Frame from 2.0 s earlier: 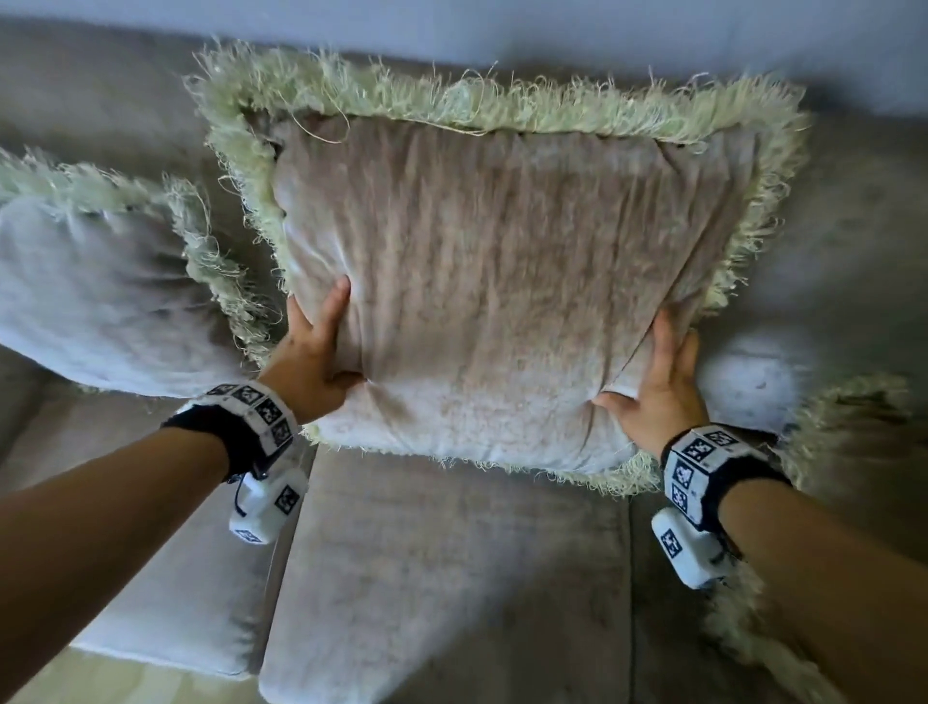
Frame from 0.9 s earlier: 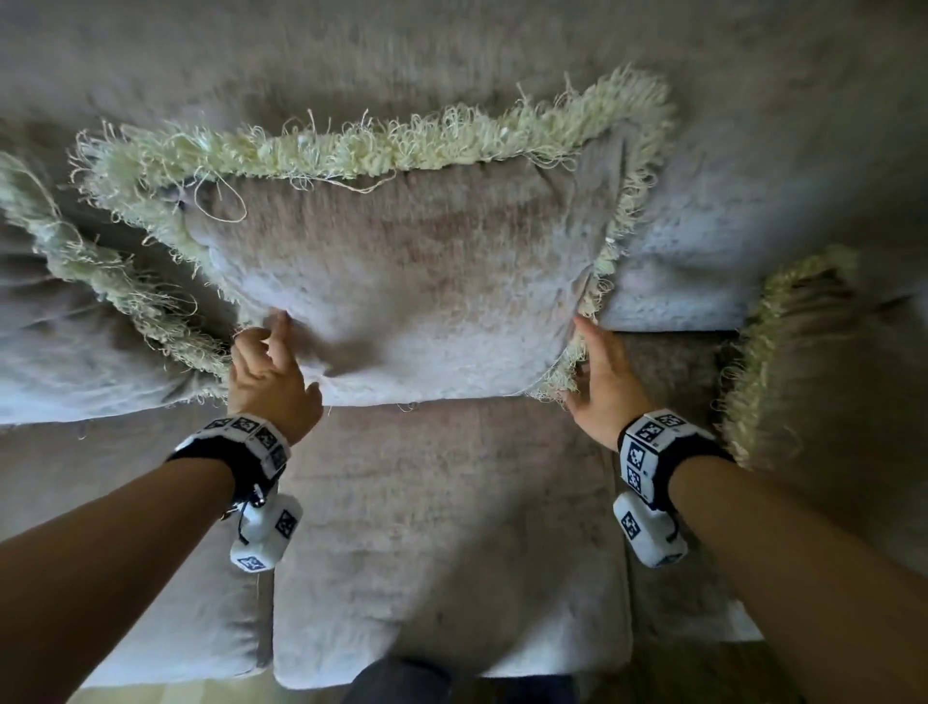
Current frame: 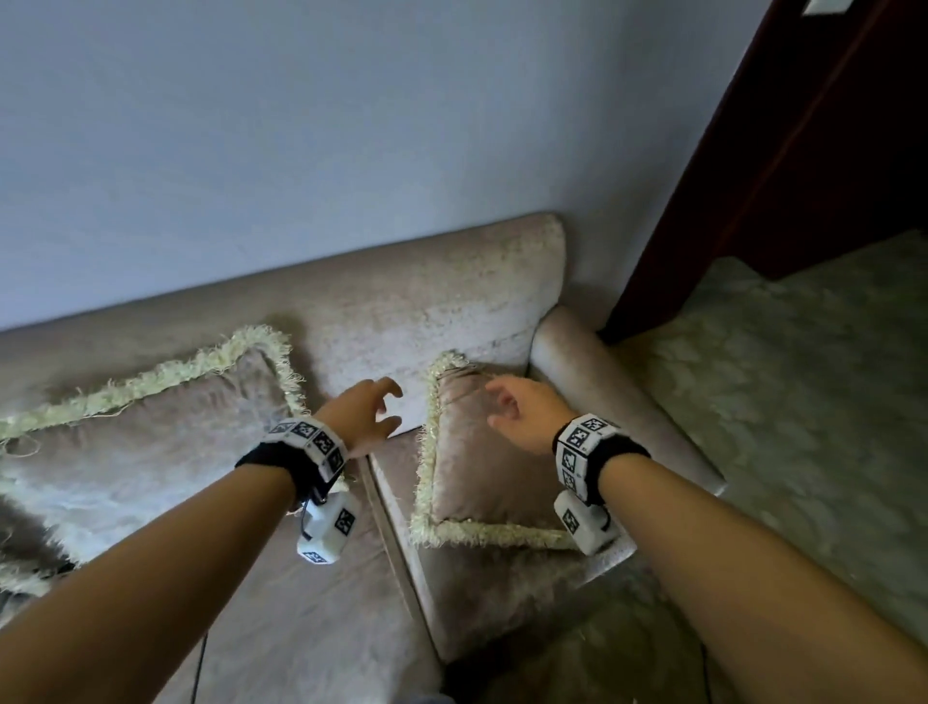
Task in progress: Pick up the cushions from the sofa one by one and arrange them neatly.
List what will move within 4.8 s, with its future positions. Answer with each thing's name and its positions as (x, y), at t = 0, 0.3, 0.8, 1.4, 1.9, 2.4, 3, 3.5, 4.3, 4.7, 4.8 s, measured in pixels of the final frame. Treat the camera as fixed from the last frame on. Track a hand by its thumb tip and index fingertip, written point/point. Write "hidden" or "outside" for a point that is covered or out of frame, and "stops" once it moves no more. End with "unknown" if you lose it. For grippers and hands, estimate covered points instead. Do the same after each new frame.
beige velvet fringed cushion: (493, 457) (493, 457) (493, 457) (493, 457) (504, 451) (505, 444) (470, 353) (446, 347) (452, 353) stops
left hand: (401, 417)/(402, 396) (440, 404)/(441, 384) (470, 411)/(470, 392) (469, 450)/(464, 412) (467, 479)/(451, 418) (458, 479)/(454, 419) (433, 427)/(419, 375) (403, 430)/(399, 392) (417, 439)/(403, 397) (418, 467)/(391, 436) (420, 466)/(390, 439)
right hand: (492, 419)/(484, 390) (554, 398)/(554, 376) (582, 406)/(584, 391) (567, 455)/(570, 426) (547, 469)/(555, 421) (545, 468)/(555, 413) (528, 385)/(538, 332) (512, 383)/(513, 345) (519, 399)/(518, 351) (528, 387)/(519, 348) (525, 374)/(511, 337)

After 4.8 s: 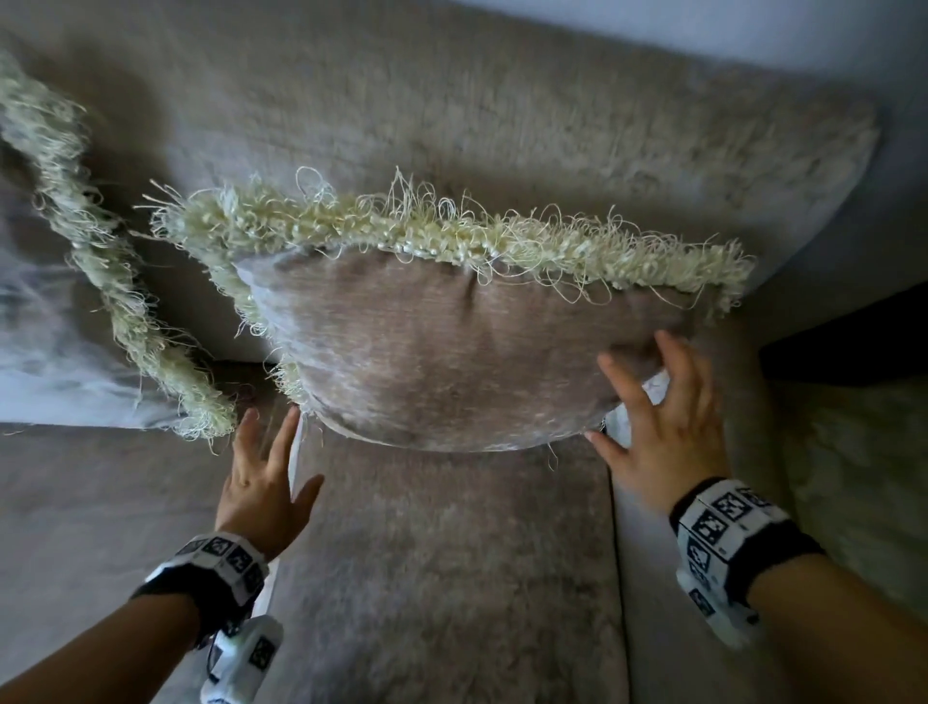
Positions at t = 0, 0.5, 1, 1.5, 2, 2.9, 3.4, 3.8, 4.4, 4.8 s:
beige velvet fringed cushion: (464, 327) (451, 321) (449, 342) (497, 302) (510, 258) (503, 286) (497, 279) (494, 284) (495, 326) (495, 326)
left hand: (323, 479)/(291, 411) (349, 450)/(317, 380) (362, 431)/(353, 427) (323, 425)/(338, 379) (279, 357)/(320, 280) (317, 373)/(326, 286) (379, 379)/(385, 298) (353, 379)/(338, 289) (175, 400)/(187, 233) outside
right hand: (591, 438)/(608, 356) (581, 389)/(575, 280) (604, 391)/(593, 314) (665, 380)/(665, 303) (643, 386)/(681, 307) (643, 395)/(666, 318) (565, 401)/(580, 325) (588, 410)/(593, 321) (771, 578)/(823, 416) outside/(765, 533)

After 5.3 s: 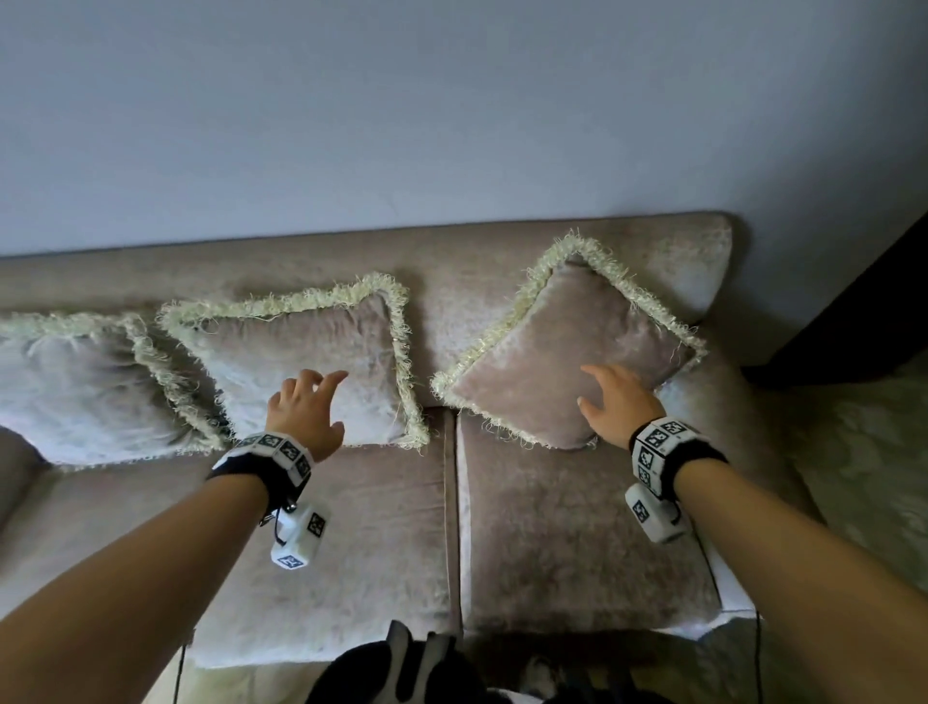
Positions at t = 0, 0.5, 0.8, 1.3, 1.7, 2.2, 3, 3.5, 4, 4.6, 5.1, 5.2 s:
beige velvet fringed cushion: (297, 363) (297, 363) (297, 363) (297, 363) (297, 363) (307, 364) (295, 330) (322, 344) (316, 340) (323, 347) (326, 357) (326, 357)
left hand: (342, 422)/(342, 370) (175, 457)/(176, 398) (162, 445)/(160, 402) (228, 431)/(224, 387) (263, 444)/(256, 400) (257, 451)/(263, 429) (175, 385)/(214, 348) (218, 382)/(245, 349) (223, 378)/(235, 345) (262, 370)/(268, 342) (211, 378)/(221, 345) (200, 380)/(213, 356)
right hand: (583, 399)/(586, 369) (384, 406)/(396, 376) (330, 367)/(338, 348) (328, 344)/(311, 305) (335, 367)/(333, 315) (344, 366)/(345, 320) (355, 376)/(377, 336) (367, 385)/(397, 347) (353, 392)/(382, 344) (341, 381)/(356, 336) (342, 379)/(352, 348) (331, 372)/(344, 342)

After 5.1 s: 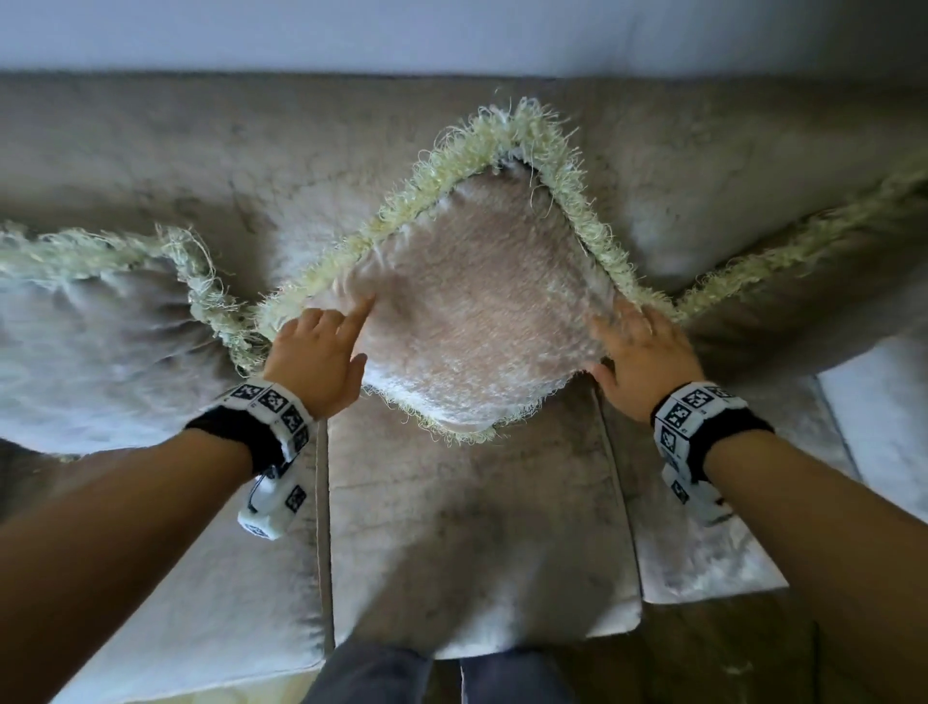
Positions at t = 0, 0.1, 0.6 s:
left hand: (365, 358)/(367, 299) (358, 369)/(362, 320) (185, 429)/(192, 371)
right hand: (592, 361)/(596, 307) (607, 360)/(612, 305) (572, 419)/(570, 350)

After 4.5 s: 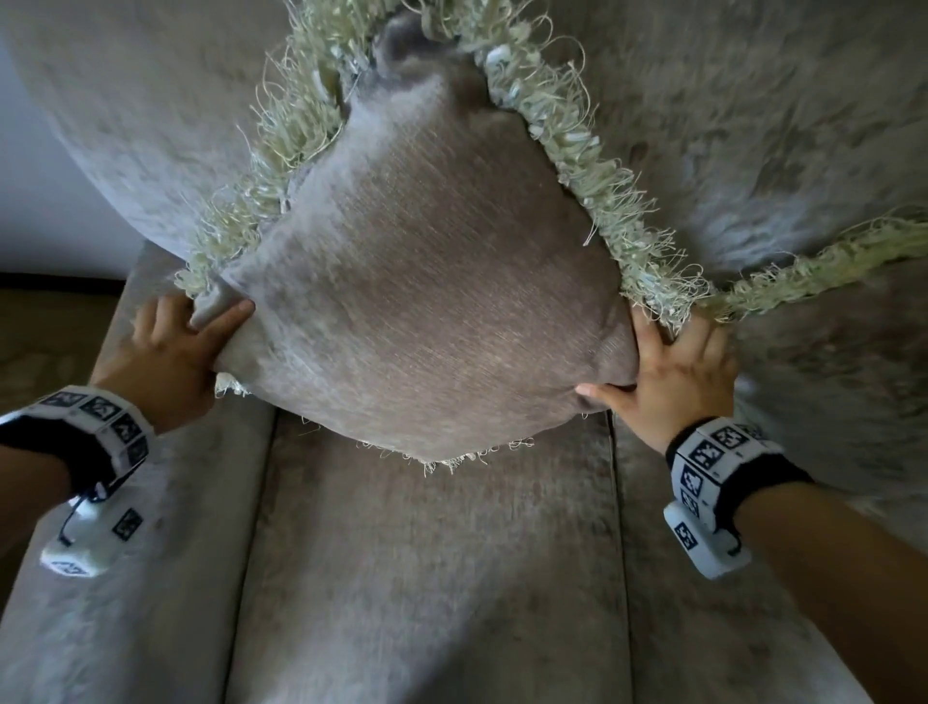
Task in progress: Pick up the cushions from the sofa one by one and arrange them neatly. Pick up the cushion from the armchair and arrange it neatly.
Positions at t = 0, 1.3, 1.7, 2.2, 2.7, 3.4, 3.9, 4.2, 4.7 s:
beige velvet fringed cushion: (435, 254) (452, 261) (450, 261) (436, 317) (436, 317) (436, 317) (436, 317) hidden hidden
left hand: (214, 382)/(252, 308) (347, 396)/(346, 322) (221, 374)/(234, 310) (188, 403)/(201, 318) outside/(62, 84) unknown
right hand: (581, 391)/(639, 310) (529, 410)/(565, 320) (566, 394)/(631, 310) (672, 452)/(713, 347) outside unknown

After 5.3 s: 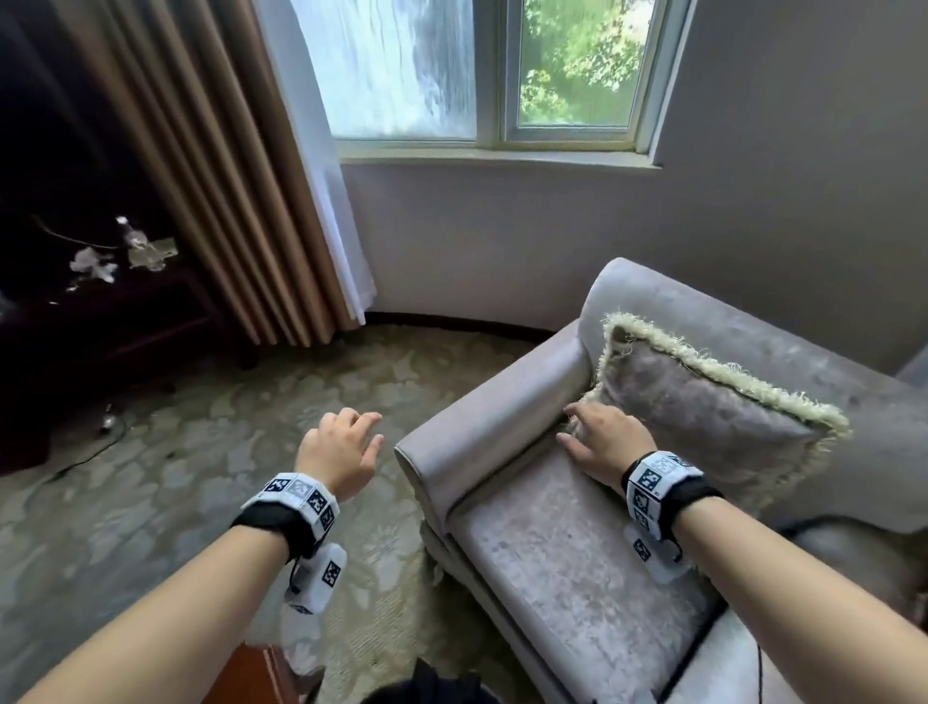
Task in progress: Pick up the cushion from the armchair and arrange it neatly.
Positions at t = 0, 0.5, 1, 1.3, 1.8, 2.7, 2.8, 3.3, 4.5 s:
grey-beige velvet fringed cushion: (703, 421) (703, 421) (703, 421) (703, 421) (674, 420) (687, 408) (698, 395) (715, 393) (705, 389)
left hand: (381, 441)/(378, 423) (526, 367)/(532, 357) (622, 361)/(627, 351) (624, 387)/(628, 371) (599, 450)/(597, 423) (593, 432)/(611, 404) (597, 417)/(617, 387) (599, 382)/(634, 365) (666, 407)/(687, 381)
right hand: (559, 438)/(567, 414) (680, 428)/(697, 418) (761, 440)/(779, 434) (727, 430)/(758, 401) (712, 437)/(748, 417) (767, 474)/(779, 437) (776, 474)/(794, 440) (757, 472)/(798, 470) (718, 439)/(765, 422)

